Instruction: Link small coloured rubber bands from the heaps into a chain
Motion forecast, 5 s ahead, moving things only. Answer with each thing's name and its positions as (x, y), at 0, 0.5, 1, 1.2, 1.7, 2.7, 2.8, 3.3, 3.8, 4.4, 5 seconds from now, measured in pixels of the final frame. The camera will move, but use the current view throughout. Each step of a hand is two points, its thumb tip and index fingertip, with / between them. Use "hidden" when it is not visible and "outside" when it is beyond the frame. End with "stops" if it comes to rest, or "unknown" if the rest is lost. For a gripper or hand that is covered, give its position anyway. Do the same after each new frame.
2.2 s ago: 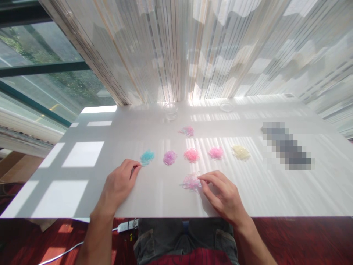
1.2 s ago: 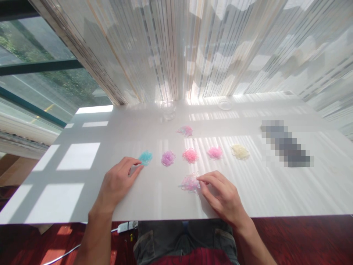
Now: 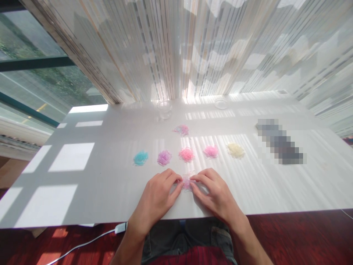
left hand: (181, 183)/(181, 185) (185, 184)/(188, 180) (186, 186)/(190, 184) (185, 186)/(189, 184) (185, 185)/(188, 184) (183, 184)/(186, 185) (183, 184)/(185, 186) (183, 183)/(184, 181) stops
right hand: (194, 183)/(190, 182) (196, 183)/(192, 183) (196, 185)/(191, 182) (196, 185)/(192, 182) (197, 184)/(194, 184) (196, 184)/(193, 184) (196, 184)/(193, 185) (202, 177)/(199, 179) (217, 152)/(217, 155) (214, 154)/(213, 146) (225, 150)/(214, 141)

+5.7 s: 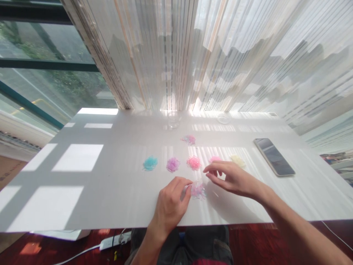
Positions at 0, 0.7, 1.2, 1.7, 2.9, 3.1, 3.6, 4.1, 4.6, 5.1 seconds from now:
left hand: (189, 187)/(193, 186) (193, 187)/(195, 186) (194, 188)/(197, 186) (193, 188)/(196, 185) (193, 190)/(194, 180) (196, 192)/(197, 180) (193, 186)/(195, 186) (197, 190)/(196, 184) (193, 187)/(195, 186) (193, 187)/(196, 185)
right hand: (209, 174)/(206, 175) (206, 187)/(201, 186) (203, 187)/(199, 187) (205, 185)/(201, 186) (206, 183)/(202, 185) (205, 183)/(202, 184) (207, 183)/(203, 184) (205, 183)/(202, 184) (204, 185)/(199, 182) (202, 187)/(198, 185)

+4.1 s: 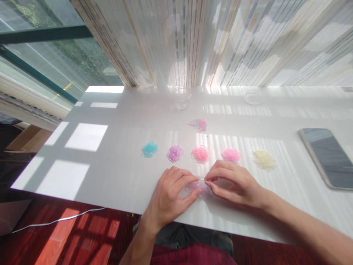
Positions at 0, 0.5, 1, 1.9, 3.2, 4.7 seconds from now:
left hand: (199, 188)/(199, 181) (193, 184)/(197, 184) stops

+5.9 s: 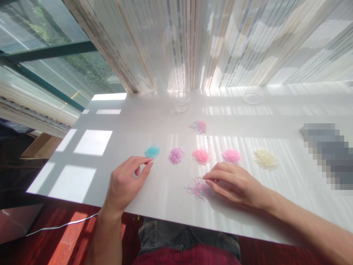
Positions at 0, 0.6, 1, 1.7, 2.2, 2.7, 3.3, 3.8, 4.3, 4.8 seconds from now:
left hand: (151, 165)/(153, 162) (194, 187)/(197, 186) (194, 186)/(197, 186) (197, 183)/(200, 181) (196, 183)/(199, 182) (195, 183)/(198, 182) (196, 183)/(198, 181) (195, 182)/(196, 178) (196, 183)/(198, 181) (196, 182)/(198, 181)
right hand: (212, 181)/(205, 182) (208, 190)/(204, 188) (208, 191)/(204, 188) (209, 181)/(205, 181) (209, 183)/(205, 180) (209, 185)/(204, 181) (209, 182)/(206, 181) (210, 181)/(207, 183) (207, 182)/(204, 181) (209, 185)/(204, 184)

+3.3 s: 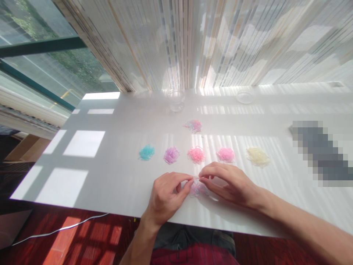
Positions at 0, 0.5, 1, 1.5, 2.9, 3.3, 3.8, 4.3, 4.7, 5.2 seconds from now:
left hand: (191, 182)/(192, 180) (190, 181)/(191, 177) (191, 182)/(193, 180) (191, 181)/(193, 180) (190, 156)/(193, 154) (186, 173)/(191, 168) (192, 186)/(195, 182) (192, 188)/(194, 184) (194, 186)/(197, 186) (191, 184)/(194, 186)
right hand: (203, 180)/(200, 179) (205, 180)/(201, 181) (201, 181)/(198, 180) (204, 183)/(198, 183) (217, 160)/(213, 162) (215, 162)/(211, 165) (206, 185)/(199, 183) (204, 185)/(202, 186) (203, 186)/(200, 186) (203, 187)/(200, 186)

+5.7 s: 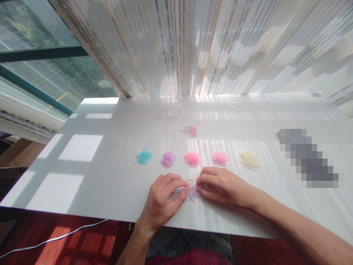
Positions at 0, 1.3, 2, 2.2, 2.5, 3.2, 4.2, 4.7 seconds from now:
yellow rubber band: hidden hidden hidden (194, 184) (193, 186) (269, 173) (259, 161) hidden
right hand: (199, 187)/(198, 190) (199, 187)/(196, 188) (201, 186)/(199, 187) (200, 185)/(198, 186) (198, 188)/(198, 190) (269, 174)/(271, 174) (262, 161)/(260, 163) (273, 162)/(267, 164)

